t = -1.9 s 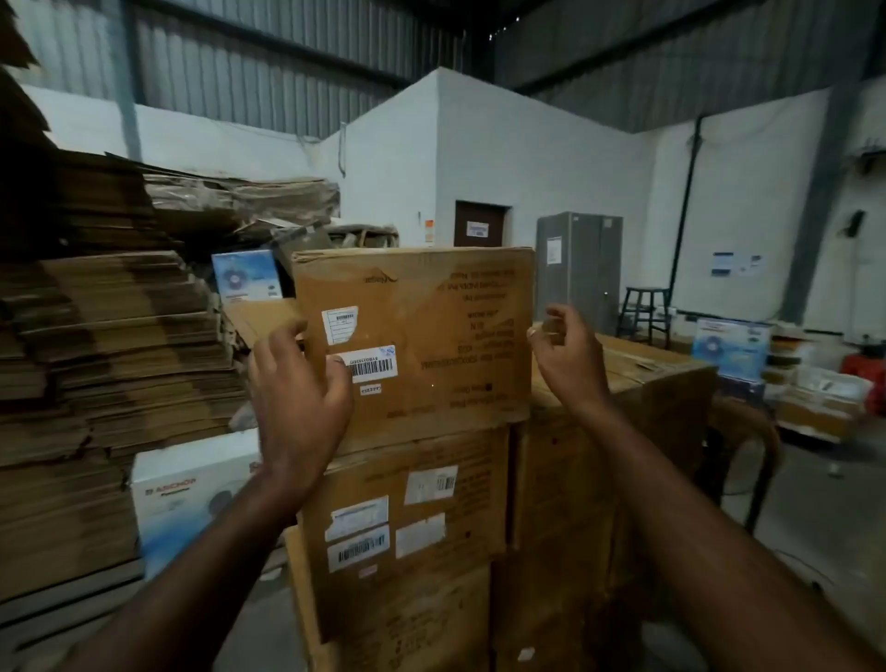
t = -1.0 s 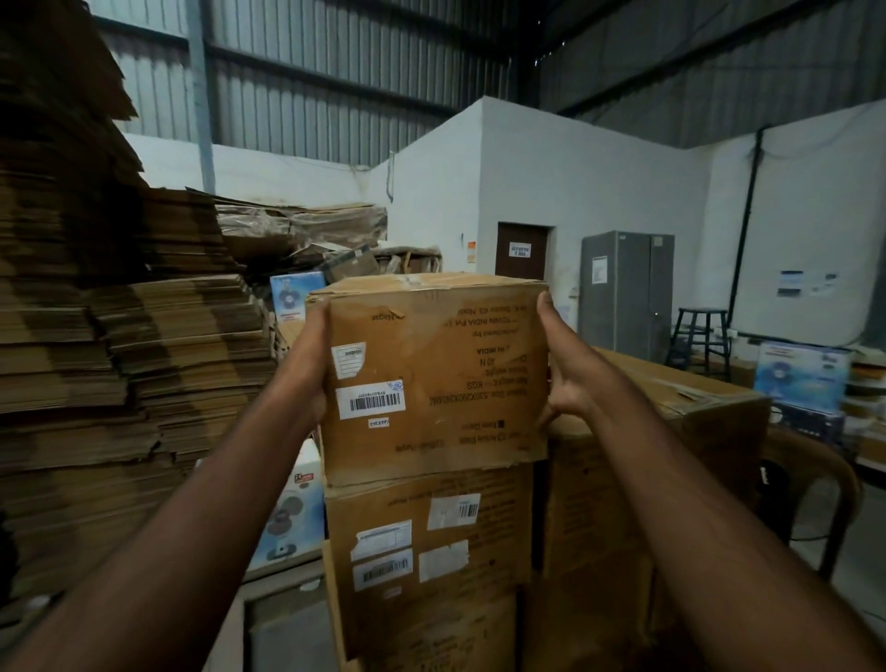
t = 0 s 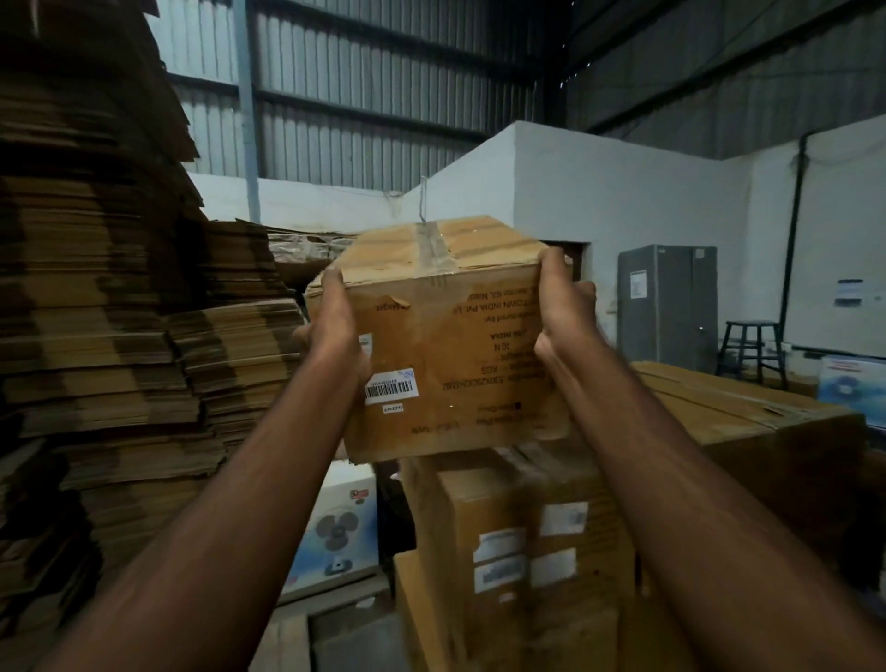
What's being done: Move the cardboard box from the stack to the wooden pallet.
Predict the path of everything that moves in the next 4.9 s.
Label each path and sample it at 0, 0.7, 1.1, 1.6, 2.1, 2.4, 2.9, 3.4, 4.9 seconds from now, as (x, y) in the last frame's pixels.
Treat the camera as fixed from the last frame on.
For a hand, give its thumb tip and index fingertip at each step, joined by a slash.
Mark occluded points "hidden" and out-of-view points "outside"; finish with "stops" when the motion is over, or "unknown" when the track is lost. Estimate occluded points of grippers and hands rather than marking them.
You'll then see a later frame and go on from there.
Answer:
brown cardboard box with barcode label: (446, 339) (174, 478) (208, 659) outside outside outside outside outside outside
left hand: (342, 258)/(336, 298) (32, 464)/(18, 500) outside outside outside outside outside outside (348, 520)/(365, 505)
right hand: (539, 250)/(543, 279) (266, 435)/(294, 443) (291, 622)/(310, 630) outside outside outside outside outside (474, 504)/(458, 495)

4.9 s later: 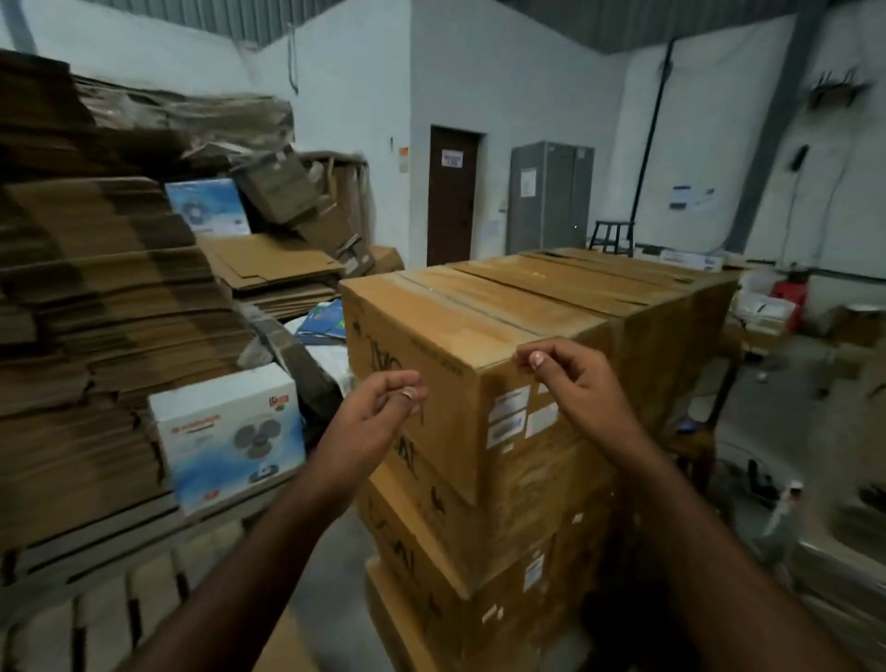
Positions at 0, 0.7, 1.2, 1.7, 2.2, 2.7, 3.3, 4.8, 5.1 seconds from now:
brown cardboard box with four white labels: (464, 374) (522, 351) (517, 362) (500, 368) (434, 351) (81, 449) outside outside outside
left hand: (412, 388)/(420, 372) (533, 338)/(524, 334) (467, 339)/(417, 334) (449, 355)/(425, 377) (369, 348)/(342, 363) outside outside outside outside
right hand: (536, 356)/(517, 351) (594, 319)/(592, 313) (579, 323)/(590, 311) (581, 317)/(577, 334) (523, 333)/(529, 331) (191, 412)/(226, 403) outside/(65, 648) outside outside

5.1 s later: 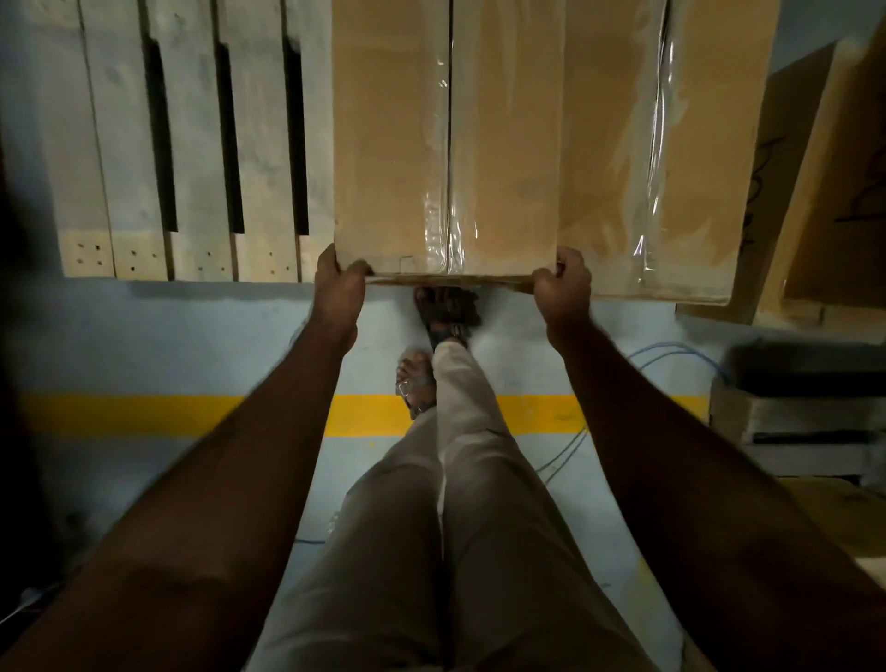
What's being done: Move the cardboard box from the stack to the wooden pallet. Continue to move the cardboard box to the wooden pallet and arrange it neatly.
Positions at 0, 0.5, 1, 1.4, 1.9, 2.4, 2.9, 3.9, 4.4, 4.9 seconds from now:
brown cardboard box with four white labels: (448, 139) (447, 135) (447, 145) (449, 115) stops
left hand: (368, 269)/(351, 245) (375, 288)/(353, 259) (397, 285)/(359, 266) (405, 272)/(376, 249) (703, 255)/(655, 189) unknown
right hand: (542, 283)/(545, 263) (531, 296)/(536, 283) (556, 306)/(544, 295) (542, 300)/(562, 266) outside unknown

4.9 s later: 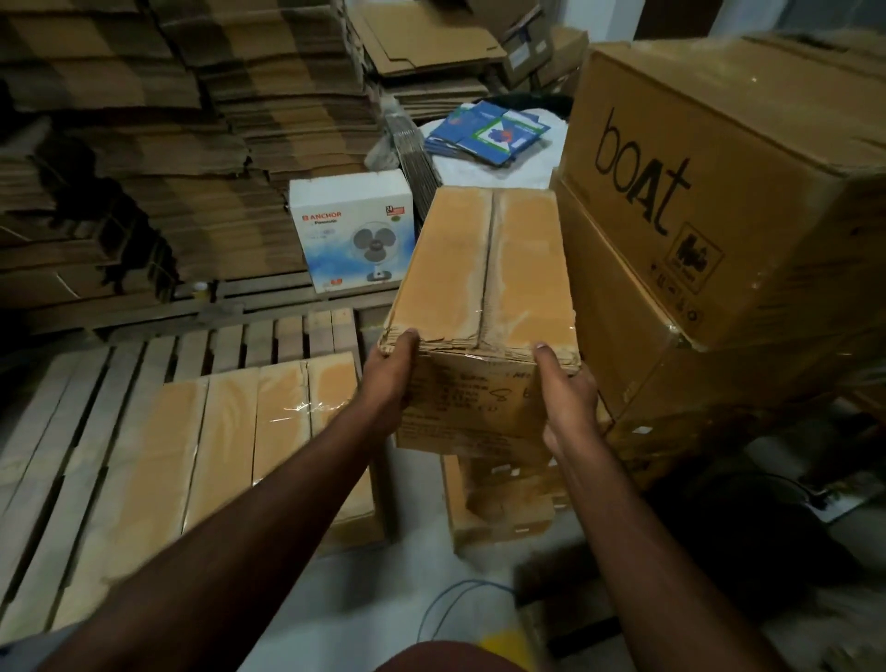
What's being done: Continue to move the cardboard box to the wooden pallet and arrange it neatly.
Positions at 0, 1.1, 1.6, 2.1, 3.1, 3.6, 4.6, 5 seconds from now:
worn cardboard box with handwriting: (485, 312) outside outside (11, 451) (75, 475) (74, 483) (30, 479) (30, 479)
left hand: (412, 331)/(409, 339) outside outside outside outside outside outside outside
right hand: (539, 343)/(583, 352) outside outside outside/(30, 465) (67, 562)/(77, 554) (86, 586)/(79, 589) outside outside

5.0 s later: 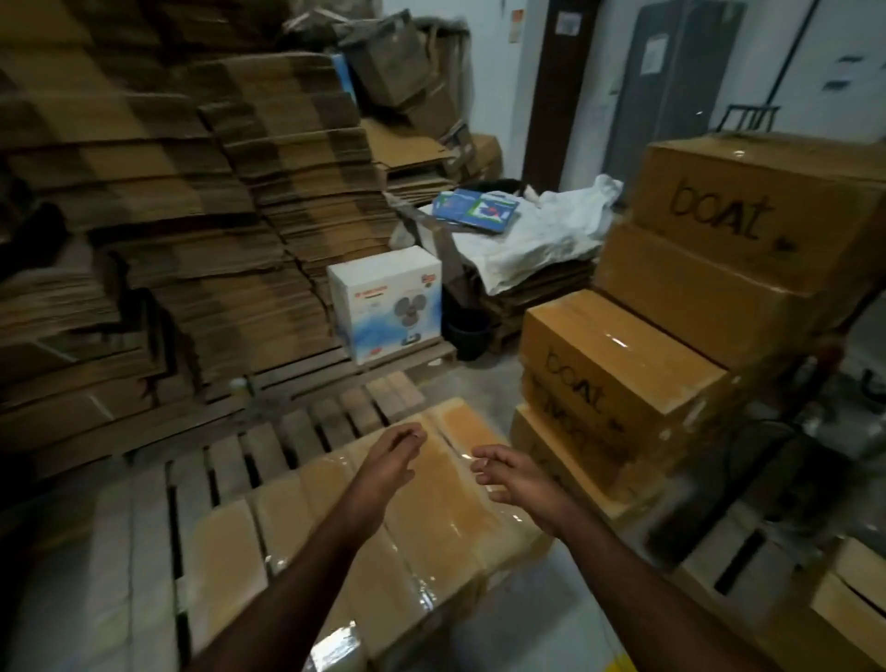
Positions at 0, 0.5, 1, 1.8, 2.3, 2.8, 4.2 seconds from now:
taped cardboard box with red mark: (616, 374) (616, 374) (616, 374) (616, 374) (609, 363) (597, 363) (560, 365)
left hand: (424, 435)/(427, 430) (668, 364)/(662, 361) (691, 347)/(692, 348) (688, 346)/(676, 351) (692, 413)/(677, 378) (654, 410)/(633, 377) (598, 363)/(575, 366)
right hand: (478, 464)/(470, 457) (718, 396)/(708, 387) (743, 365)/(733, 362) (727, 363)/(723, 361) (720, 381)/(715, 378) (710, 376)/(706, 376) (669, 339)/(679, 332)

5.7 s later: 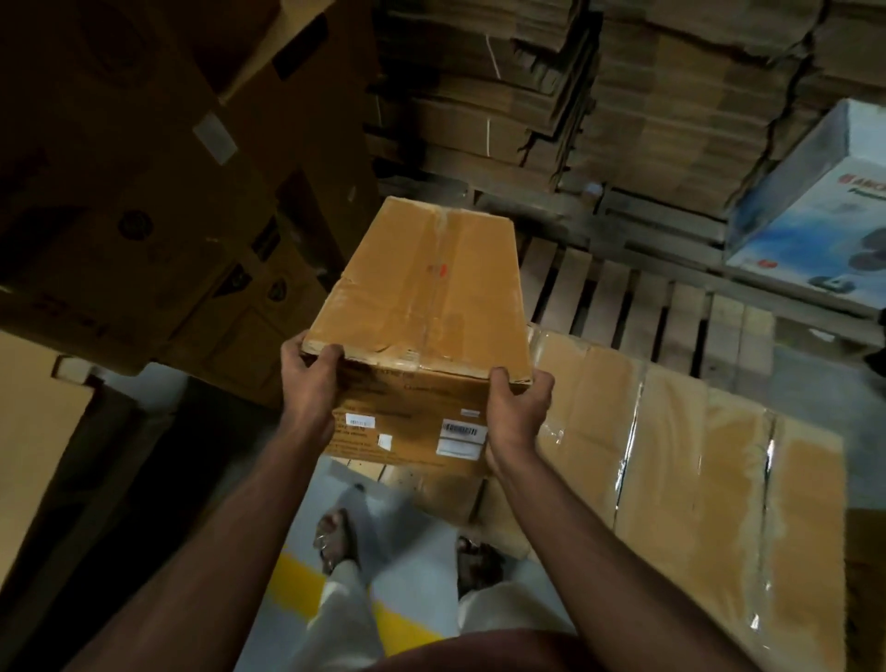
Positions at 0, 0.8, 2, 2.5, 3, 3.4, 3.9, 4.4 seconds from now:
worn cardboard box with handwriting: (540, 430) (540, 430) (540, 430) (540, 430) (540, 430) (504, 447) (503, 449) (501, 432)
taped cardboard box with red mark: (426, 326) (381, 304) (386, 374) (387, 385) (386, 392) (385, 402) (384, 406) (387, 396)
left hand: (337, 348)/(314, 333) (324, 319)/(319, 307) (308, 448)/(318, 434) (324, 458)/(310, 437) (385, 494)/(398, 457) (405, 502)/(422, 452) (419, 501)/(425, 452) (425, 514)/(432, 457)
right hand: (497, 367)/(520, 369) (425, 346)/(448, 357) (398, 484)/(408, 486) (413, 503)/(418, 487) (433, 519)/(437, 483) (440, 497)/(436, 472) (436, 492)/(437, 467) (443, 507)/(451, 470)

